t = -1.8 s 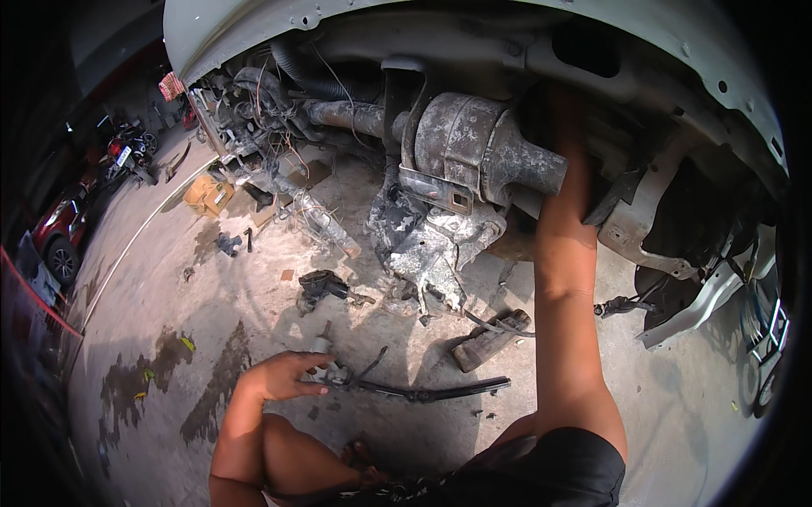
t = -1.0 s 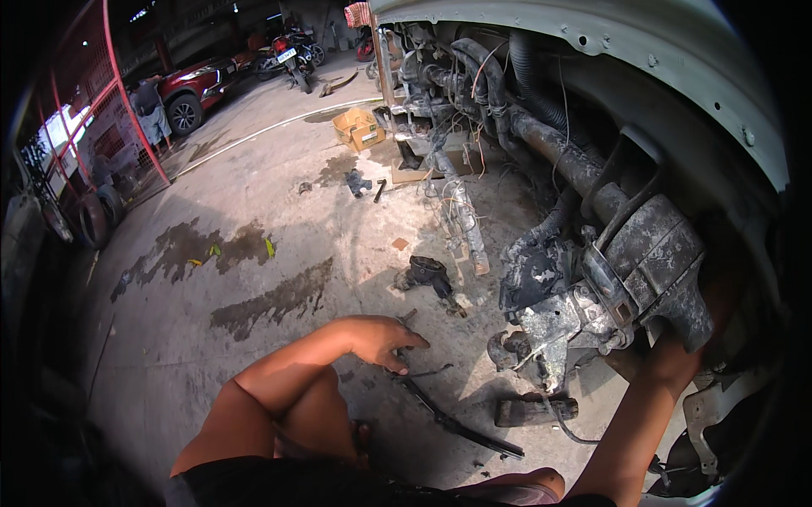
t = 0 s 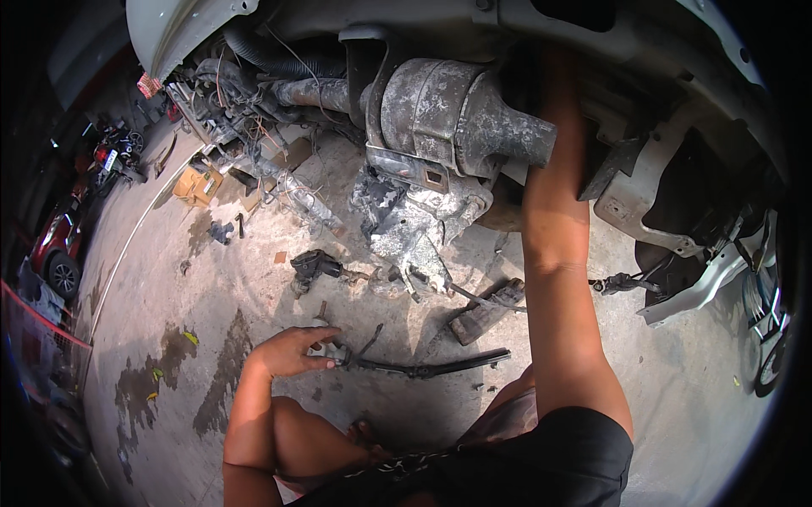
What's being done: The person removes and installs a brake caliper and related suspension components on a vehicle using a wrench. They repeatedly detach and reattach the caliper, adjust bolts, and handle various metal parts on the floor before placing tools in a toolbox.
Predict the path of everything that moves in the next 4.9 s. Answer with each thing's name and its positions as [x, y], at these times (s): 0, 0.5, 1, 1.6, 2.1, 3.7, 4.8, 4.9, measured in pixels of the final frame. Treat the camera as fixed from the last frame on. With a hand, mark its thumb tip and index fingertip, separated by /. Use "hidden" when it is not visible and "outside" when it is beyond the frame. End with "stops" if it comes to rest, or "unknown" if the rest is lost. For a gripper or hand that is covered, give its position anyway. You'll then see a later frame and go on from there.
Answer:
left hand: [335, 366]/[339, 332] [326, 370]/[328, 336] [331, 370]/[333, 335] [329, 370]/[331, 338] [328, 344]/[333, 328] [439, 401]/[435, 390] [695, 364]/[689, 358] [693, 348]/[685, 342]
right hand: [538, 31]/[552, 13] [522, 10]/outside [523, 28]/[532, 11] [502, 43]/[503, 26] [543, 193]/[543, 183] [433, 392]/[429, 376] outside unknown

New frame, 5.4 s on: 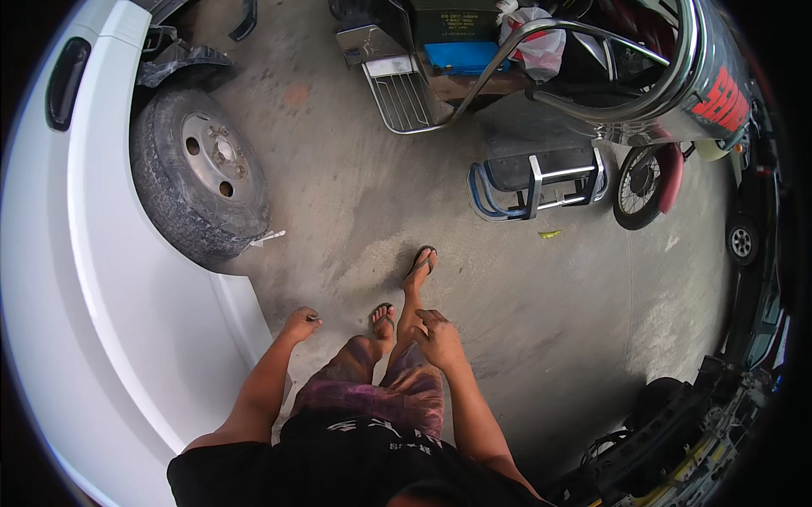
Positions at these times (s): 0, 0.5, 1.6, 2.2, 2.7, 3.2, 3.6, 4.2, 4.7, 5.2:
small metal wrench: hidden hidden hidden hidden hidden hidden hidden [485, 57] [476, 81] [364, 130]
left hand: [320, 321]/[315, 315] [288, 304]/[288, 304] [436, 68]/[438, 52] [428, 46]/[426, 37] [430, 44]/[426, 40] [431, 43]/[428, 39] [431, 43]/[428, 39] [436, 49]/[434, 43] [422, 113]/[418, 101] [355, 243]/[350, 242]
right hand: [416, 330]/[419, 312] [431, 51]/[431, 56] [504, 53]/[498, 59] [456, 74]/[457, 77] [468, 42]/[476, 49] [492, 61]/[496, 62] [494, 62]/[495, 64] [484, 60]/[490, 59] [480, 81]/[478, 84] [361, 133]/[371, 131]

